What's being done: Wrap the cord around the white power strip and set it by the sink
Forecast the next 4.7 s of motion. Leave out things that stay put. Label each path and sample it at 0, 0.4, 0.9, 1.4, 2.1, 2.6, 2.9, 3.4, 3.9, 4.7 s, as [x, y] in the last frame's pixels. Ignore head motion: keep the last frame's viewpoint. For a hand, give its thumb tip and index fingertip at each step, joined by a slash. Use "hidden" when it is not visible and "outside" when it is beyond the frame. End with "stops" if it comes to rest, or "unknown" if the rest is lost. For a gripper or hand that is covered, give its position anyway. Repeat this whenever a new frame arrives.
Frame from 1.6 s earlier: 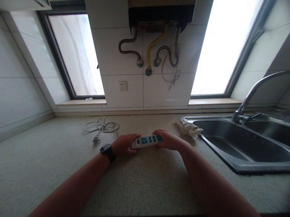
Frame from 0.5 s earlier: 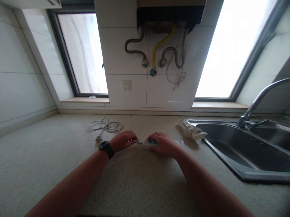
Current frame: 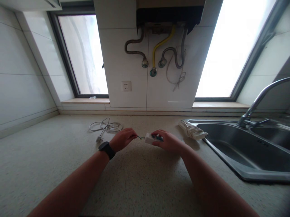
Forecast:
white power strip with cord: [159, 141] [158, 141] [158, 140] [160, 140] [160, 144] [165, 141] [165, 142] [165, 142] [163, 131] [159, 141]
left hand: [137, 137]/[137, 138] [136, 137]/[136, 138] [135, 135]/[134, 135] [138, 142]/[138, 147] [134, 133]/[134, 134] [125, 137]/[125, 141] [121, 135]/[123, 135] [119, 125]/[116, 127] [115, 120]/[113, 122] [136, 146]/[137, 148]
right hand: [153, 144]/[152, 135] [153, 144]/[151, 135] [152, 143]/[151, 134] [154, 143]/[152, 134] [154, 144]/[151, 137] [159, 142]/[156, 134] [159, 143]/[156, 135] [158, 142]/[155, 135] [157, 137]/[157, 125] [155, 149]/[152, 137]

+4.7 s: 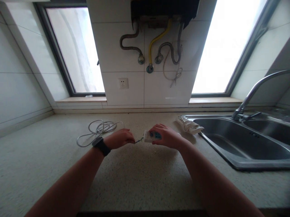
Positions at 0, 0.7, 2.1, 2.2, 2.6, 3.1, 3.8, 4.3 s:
left hand: [135, 142]/[136, 144] [128, 127]/[125, 130] [131, 131]/[128, 130] [131, 131]/[129, 129] [132, 133]/[132, 135] [130, 129]/[129, 131] stops
right hand: [153, 144]/[150, 133] [152, 141]/[150, 130] [154, 140]/[151, 131] [154, 140]/[152, 131] [155, 141]/[152, 130] [153, 141]/[151, 130] [151, 142]/[150, 131] [150, 137]/[150, 127]

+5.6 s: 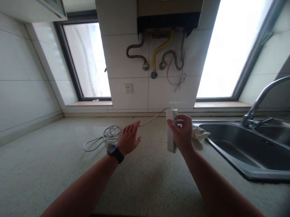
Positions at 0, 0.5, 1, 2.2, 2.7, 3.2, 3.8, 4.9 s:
white power strip with cord: [172, 130] [175, 143] [176, 150] [173, 149] [173, 149] [172, 147] [173, 150] [173, 145]
left hand: [141, 137]/[141, 122] [121, 140]/[118, 138] [124, 133]/[125, 134] [116, 123]/[115, 126] [99, 115]/[100, 121] [140, 128]/[137, 131] [111, 120]/[109, 120] [140, 135]/[142, 130]
right hand: [169, 121]/[177, 118] [163, 131]/[169, 127] [160, 140]/[161, 131] unknown

